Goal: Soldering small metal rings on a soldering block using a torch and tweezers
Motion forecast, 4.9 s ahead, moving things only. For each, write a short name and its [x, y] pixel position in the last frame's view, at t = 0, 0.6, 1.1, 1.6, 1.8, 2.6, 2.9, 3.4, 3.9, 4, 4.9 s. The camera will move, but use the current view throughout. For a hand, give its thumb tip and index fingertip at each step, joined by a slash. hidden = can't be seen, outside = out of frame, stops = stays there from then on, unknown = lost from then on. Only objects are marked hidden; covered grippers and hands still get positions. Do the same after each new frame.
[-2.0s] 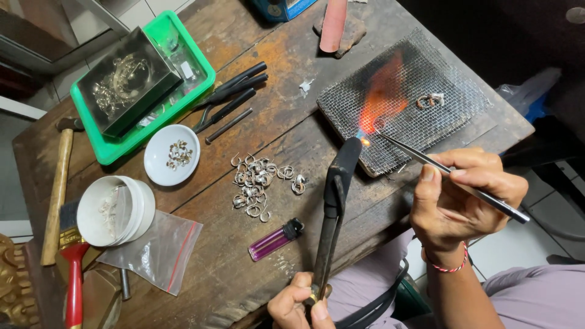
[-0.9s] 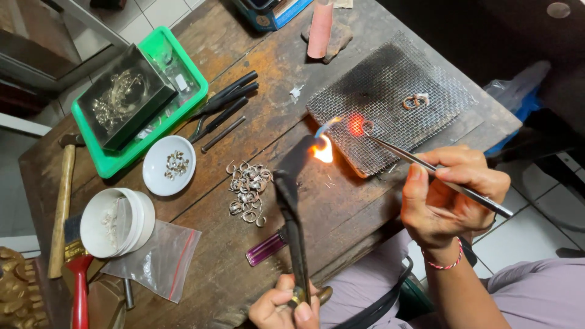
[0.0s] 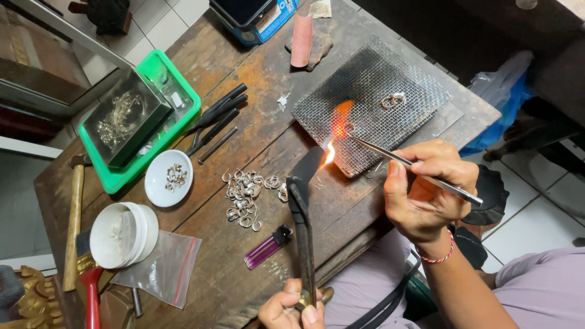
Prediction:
black gas torch: [302, 216] [308, 216] [311, 214] [256, 216] [266, 203] [273, 209] stops
metal tweezers: [417, 169] [415, 169] [417, 169] [429, 174] [401, 196] [397, 214] [413, 165] [402, 157] [468, 152] [469, 150] [314, 216]
small silver ring: [349, 128] [349, 128] [349, 128] [349, 128] [349, 128] [349, 128] [349, 128] [349, 128] [390, 112] stops
left hand: [310, 306]/[291, 296] [314, 308]/[296, 297] [316, 305]/[298, 296] [278, 300]/[277, 293] [283, 302]/[268, 288] [278, 308]/[268, 294] [277, 305]/[268, 290] [280, 303]/[270, 288] [279, 302]/[269, 289] stops
right hand: [396, 160]/[421, 169] [398, 160]/[422, 169] [397, 159]/[423, 168] [410, 167]/[440, 176] [382, 190]/[409, 198] [371, 203]/[401, 209] [390, 156]/[413, 162] [382, 145]/[400, 153] [444, 138]/[458, 151] [447, 138]/[460, 149] [299, 215]/[302, 213]

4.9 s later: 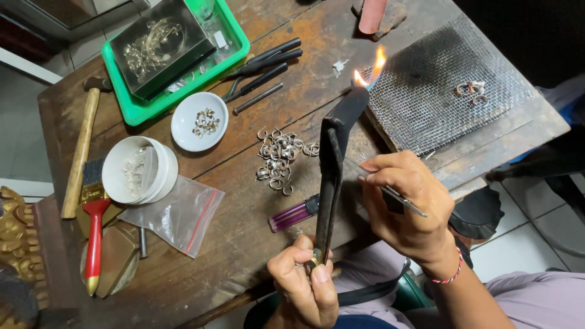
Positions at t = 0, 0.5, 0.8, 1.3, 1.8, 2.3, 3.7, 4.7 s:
black gas torch: [331, 172] [329, 171] [329, 171] [328, 175] [355, 194] [335, 191] [346, 191] [367, 192]
metal tweezers: [385, 186] [382, 201] [392, 191] [472, 175] [538, 139] [514, 137] [493, 147] [508, 107]
small silver ring: hidden hidden [316, 176] [384, 128] [419, 108] stops
left hand: [321, 270]/[308, 255] [321, 270]/[308, 254] [322, 270]/[308, 255] [321, 270]/[308, 257] [330, 283]/[322, 271] [326, 286]/[309, 272] [329, 284]/[316, 271] [333, 287]/[326, 273]
right hand: [365, 183]/[374, 180] [360, 192]/[371, 193] [368, 190]/[385, 187] [440, 162]/[475, 173] [505, 129]/[554, 131] [485, 131]/[524, 132] [472, 134]/[499, 143] [473, 110]/[508, 104]

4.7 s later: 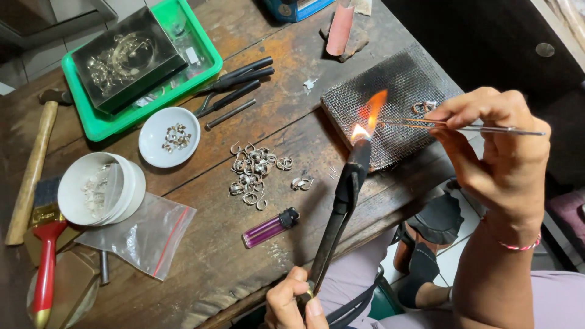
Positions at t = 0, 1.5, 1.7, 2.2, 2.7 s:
black gas torch: [343, 205] [330, 206] [329, 207] [328, 206] [338, 206]
metal tweezers: [462, 127] [454, 183] [448, 180] [452, 180] [458, 180]
right hand: [433, 129]/[461, 124] [436, 170]/[461, 182] [434, 169]/[458, 180] [436, 167]/[461, 181] [442, 168]/[467, 180]

